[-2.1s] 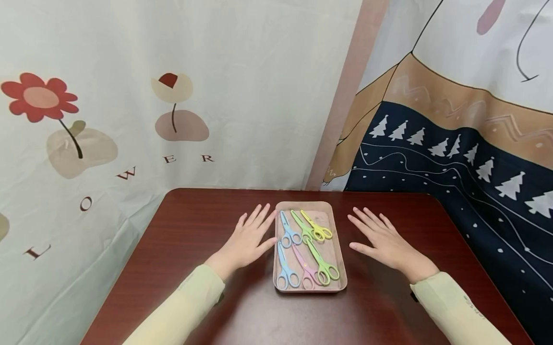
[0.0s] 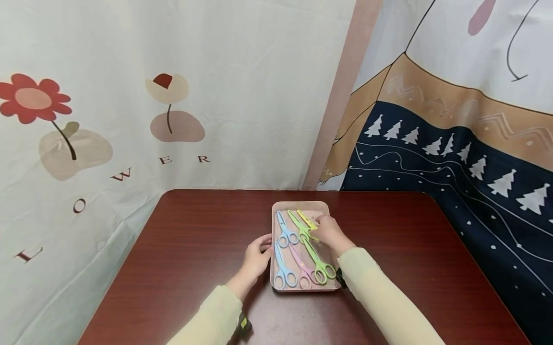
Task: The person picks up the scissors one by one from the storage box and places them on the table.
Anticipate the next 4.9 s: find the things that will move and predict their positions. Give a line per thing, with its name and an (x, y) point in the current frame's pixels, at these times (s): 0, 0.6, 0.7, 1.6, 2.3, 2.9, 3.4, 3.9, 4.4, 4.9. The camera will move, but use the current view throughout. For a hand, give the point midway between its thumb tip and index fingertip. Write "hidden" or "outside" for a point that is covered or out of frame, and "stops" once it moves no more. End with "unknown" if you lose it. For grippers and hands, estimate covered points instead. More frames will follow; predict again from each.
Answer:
yellow scissors: (310, 225) (310, 226) (309, 226) (308, 225) (310, 220) (318, 220) (332, 217) (347, 219) (354, 221) (355, 225)
right hand: (306, 226) (296, 230) (297, 231) (301, 234) (304, 230) (311, 228) (325, 225) (340, 227) (348, 229) (349, 234)

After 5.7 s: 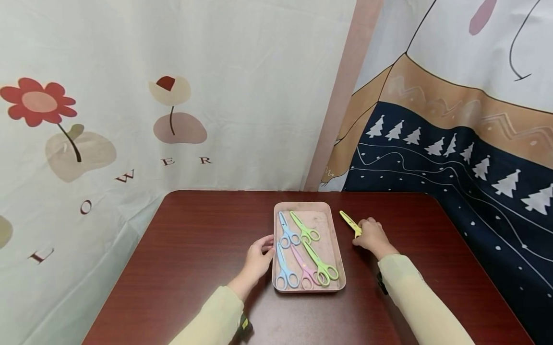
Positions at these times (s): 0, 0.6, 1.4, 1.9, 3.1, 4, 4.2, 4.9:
right hand: (350, 235) (350, 236) (349, 236) (348, 235) (346, 226) (314, 225) (306, 229) (290, 223)

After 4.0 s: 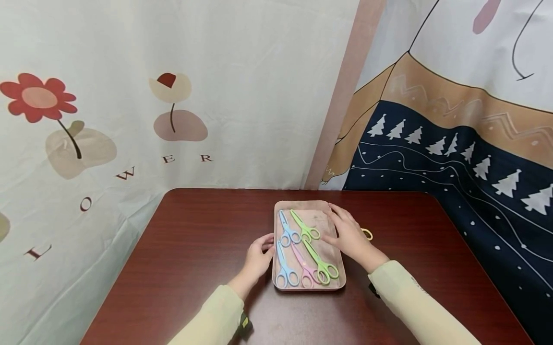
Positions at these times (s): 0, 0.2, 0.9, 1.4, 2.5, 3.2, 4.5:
right hand: (315, 224) (307, 227) (291, 221) (284, 221) (278, 231) stops

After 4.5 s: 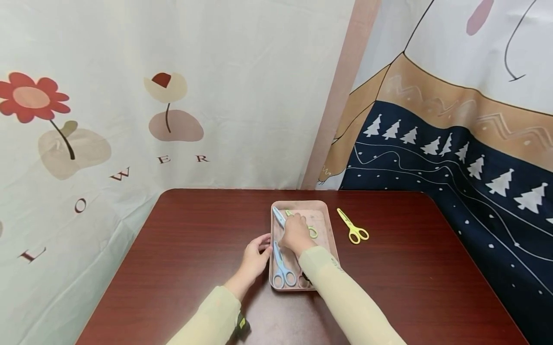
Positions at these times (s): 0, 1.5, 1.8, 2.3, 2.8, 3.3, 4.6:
light blue scissors: (282, 221) (295, 209) (299, 210) (308, 209) (320, 207) (329, 209) (356, 213)
right hand: (276, 235) (288, 221) (292, 223) (302, 221) (315, 219) (323, 221) (350, 224)

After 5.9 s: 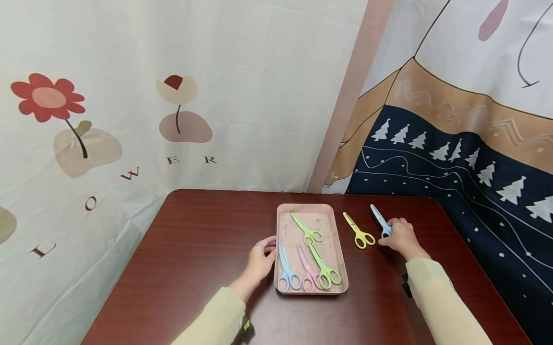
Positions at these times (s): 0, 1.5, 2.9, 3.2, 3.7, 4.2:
right hand: (377, 235) (378, 240) (378, 239) (378, 238) (374, 232) (363, 221)

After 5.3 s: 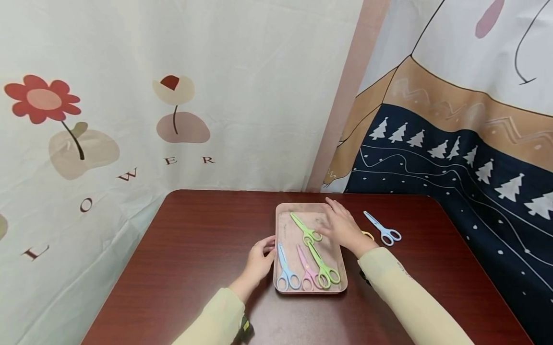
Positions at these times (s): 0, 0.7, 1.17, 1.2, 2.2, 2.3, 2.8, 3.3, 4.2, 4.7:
right hand: (311, 217) (292, 219) (294, 222) (294, 222) (298, 231) (298, 231) (297, 234) (297, 236) (297, 231) (297, 229)

